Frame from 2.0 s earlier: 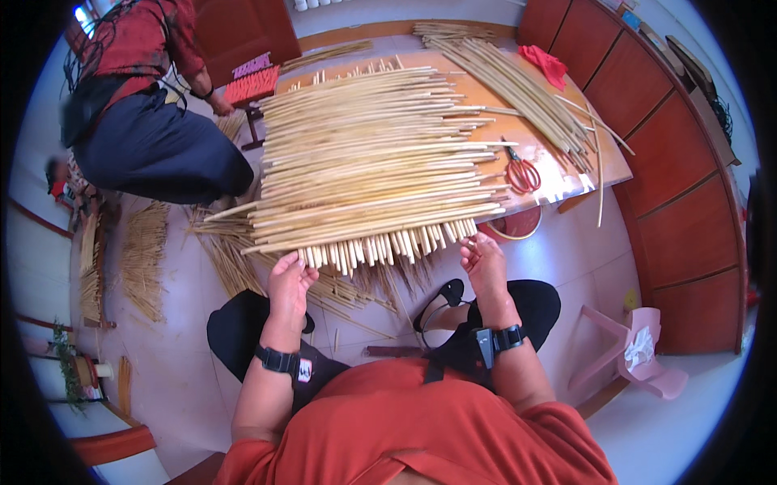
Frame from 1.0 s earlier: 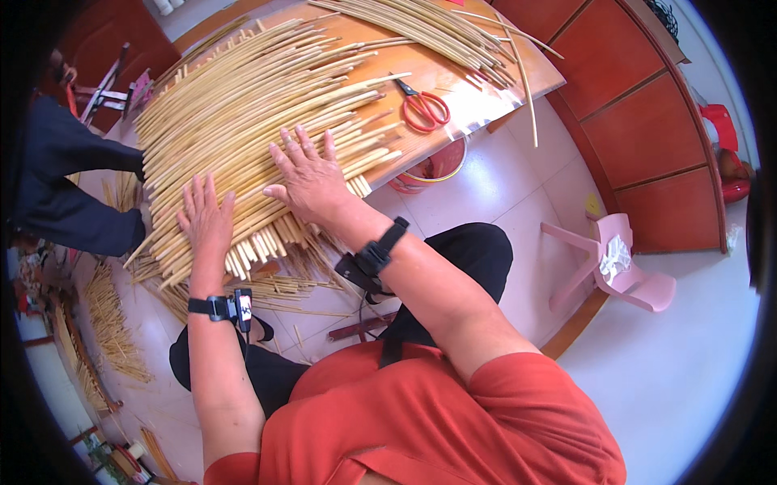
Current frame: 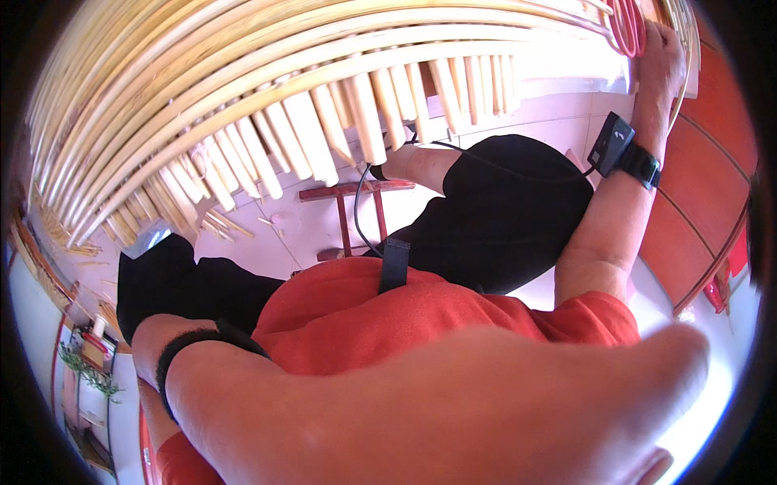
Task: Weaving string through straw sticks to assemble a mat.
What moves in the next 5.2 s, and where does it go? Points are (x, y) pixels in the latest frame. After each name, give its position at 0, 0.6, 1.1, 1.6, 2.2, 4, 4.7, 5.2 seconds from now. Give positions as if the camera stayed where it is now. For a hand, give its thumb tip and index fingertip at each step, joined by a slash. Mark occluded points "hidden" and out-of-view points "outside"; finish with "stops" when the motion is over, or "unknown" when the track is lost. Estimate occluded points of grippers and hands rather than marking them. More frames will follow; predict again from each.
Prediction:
small ball of pink string: (277, 219) (277, 219) (277, 219) (277, 219) (277, 219) hidden outside outside
left hand: (564, 481)/(614, 400) outside/(531, 458) (249, 356)/(244, 317) (267, 204)/(258, 189) (192, 263)/(199, 254) (159, 263)/(169, 261) outside unknown
right hand: (649, 24)/(654, 24) (632, 2)/(635, 2) (675, 43)/(673, 39) (573, 280)/(561, 250) (393, 237)/(393, 235) (123, 370)/(127, 368) (475, 474)/(462, 470) (572, 435)/(558, 436)

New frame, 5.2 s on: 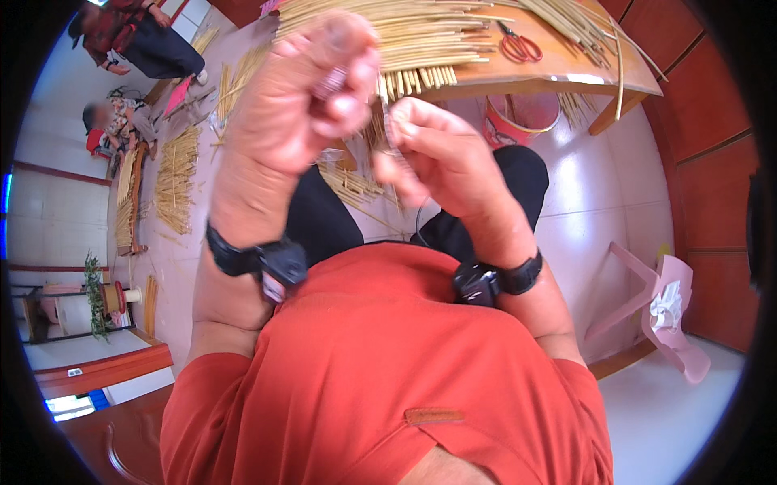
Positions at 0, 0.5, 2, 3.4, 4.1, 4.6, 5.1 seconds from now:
small ball of pink string: (330, 82) (361, 192) (359, 176) hidden (401, 176) (365, 178) (374, 174)
length of thin pink string: (385, 115) (484, 197) (466, 176) (476, 178) (449, 170) (461, 177) (456, 169)
left hand: (307, 25)/(335, 45) (363, 179)/(359, 180) (345, 163)/(362, 168) (346, 182)/(348, 182) (394, 147)/(400, 152) (367, 160)/(372, 170) (370, 152)/(373, 165)
right hand: (433, 120)/(425, 128) (587, 213)/(585, 213) (601, 176)/(598, 179) (568, 183)/(570, 172) (511, 148)/(508, 155) (529, 148)/(526, 150) (399, 185)/(403, 190)

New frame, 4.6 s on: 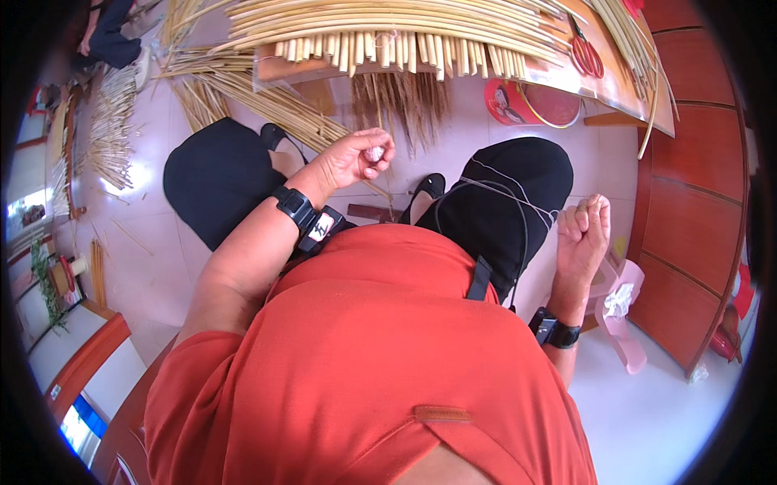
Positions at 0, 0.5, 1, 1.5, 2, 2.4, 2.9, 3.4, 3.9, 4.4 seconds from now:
length of thin pink string: (510, 194) (507, 184) (485, 173) (500, 182) (521, 219) (530, 231) (541, 247) (524, 263) (537, 262) (542, 245)
metal sewing needle: hidden (415, 182) (428, 198) (442, 215) hidden hidden hidden (553, 215) (581, 203) hidden
left hand: (385, 134)/(388, 146) (394, 127)/(395, 145) (349, 119)/(352, 124) (457, 162)/(462, 183) (493, 146)/(496, 169) (525, 156)/(528, 177) (548, 201)/(548, 217) (538, 228)/(532, 237) (532, 217)/(535, 217) (578, 252)/(579, 250)
right hand: (591, 197)/(587, 199) (432, 183)/(435, 188) (523, 212)/(522, 228) (461, 219)/(463, 218) (529, 278)/(528, 286) (545, 284)/(545, 292) (585, 253)/(587, 257) (549, 220)/(563, 224) (567, 215)/(568, 219) (526, 253)/(517, 263)

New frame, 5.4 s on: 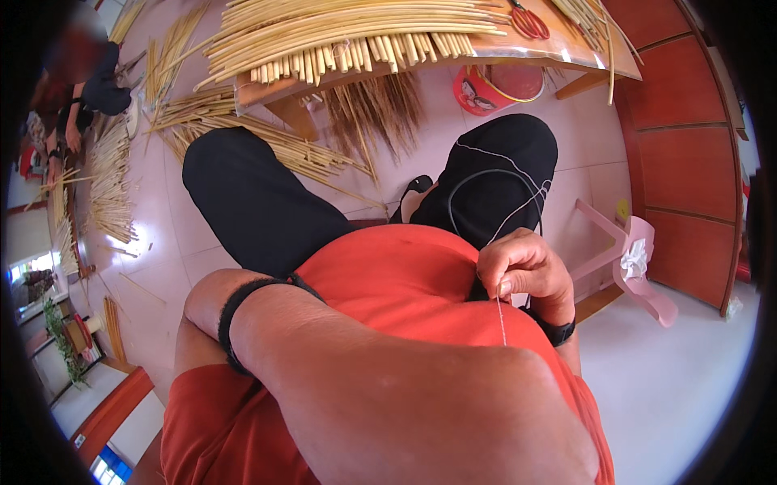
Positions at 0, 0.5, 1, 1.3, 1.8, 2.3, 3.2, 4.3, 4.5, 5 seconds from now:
length of thin pink string: (516, 212) (493, 213) (497, 205) (492, 174) (521, 204) (504, 209) (475, 204) (475, 198) stops
metal sewing needle: hidden hidden hidden hidden hidden (522, 142) (497, 163) (495, 161) (499, 155) (508, 149)
left hand: (561, 469)/(595, 437) outside outside/(439, 468) (452, 105)/(446, 107) (509, 137)/(501, 144) (521, 160)/(515, 162) (496, 153)/(495, 158) (489, 150)/(489, 154) stops
right hand: (500, 292)/(501, 292) (490, 290)/(492, 288) (482, 273)/(488, 274) (553, 174)/(549, 175) (530, 150)/(541, 112) (521, 157)/(534, 161) (499, 178)/(495, 175) (487, 177)/(490, 173) (488, 176)/(490, 172) (502, 165)/(503, 161)

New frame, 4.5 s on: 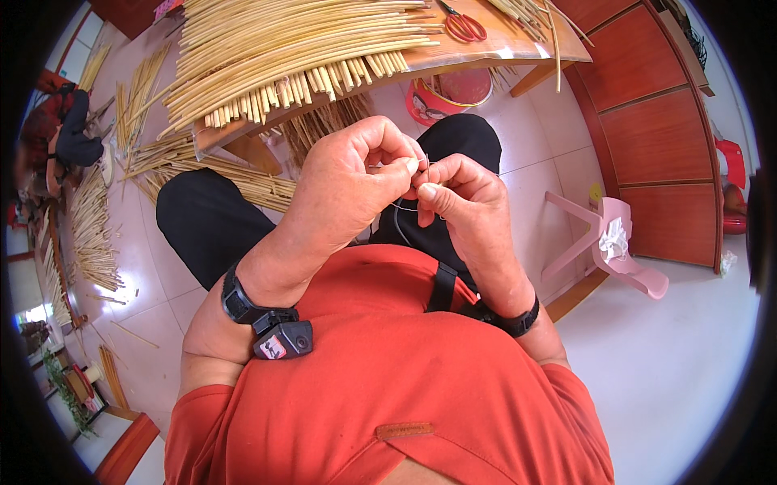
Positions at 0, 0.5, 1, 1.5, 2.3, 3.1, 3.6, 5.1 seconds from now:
length of thin pink string: (407, 209) (407, 208) (427, 210) (404, 211) (406, 209) (405, 208) (407, 209) (425, 198)
metal sewing needle: (426, 165) (433, 157) (440, 148) (429, 166) (425, 168) (424, 169) (423, 169) hidden
left hand: (411, 161)/(411, 165) (413, 159)/(414, 162) (427, 176)/(427, 178) (415, 164)/(416, 168) (413, 169)/(411, 172) (411, 170)/(412, 170) (411, 171)/(410, 171) (370, 171)/(372, 175)
right hand: (417, 187)/(421, 182) (429, 174)/(431, 169) (440, 161)/(447, 167) (423, 184)/(420, 181) (415, 185)/(420, 188) (413, 185)/(418, 189) (414, 186)/(419, 191) (434, 159)/(436, 150)

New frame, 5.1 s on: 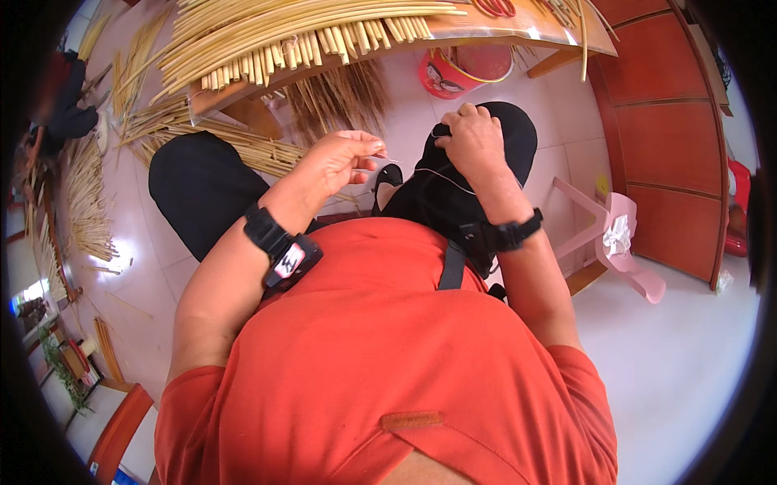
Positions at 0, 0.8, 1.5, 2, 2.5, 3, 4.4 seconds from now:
length of thin pink string: (437, 175) (415, 148) (419, 118) (421, 119) (426, 122) (421, 130) (423, 144)
left hand: (381, 141)/(382, 146) (406, 122)/(406, 118) (402, 103)/(406, 69) (404, 101)/(404, 68) (401, 118)/(404, 59) (409, 129)/(408, 127) (417, 158)/(401, 151)
right hand: (450, 134)/(452, 125) (444, 152)/(441, 130) (431, 130)/(426, 138) (434, 125)/(426, 117) (439, 129)/(439, 137) (434, 131)/(436, 137) (441, 138)/(444, 135)

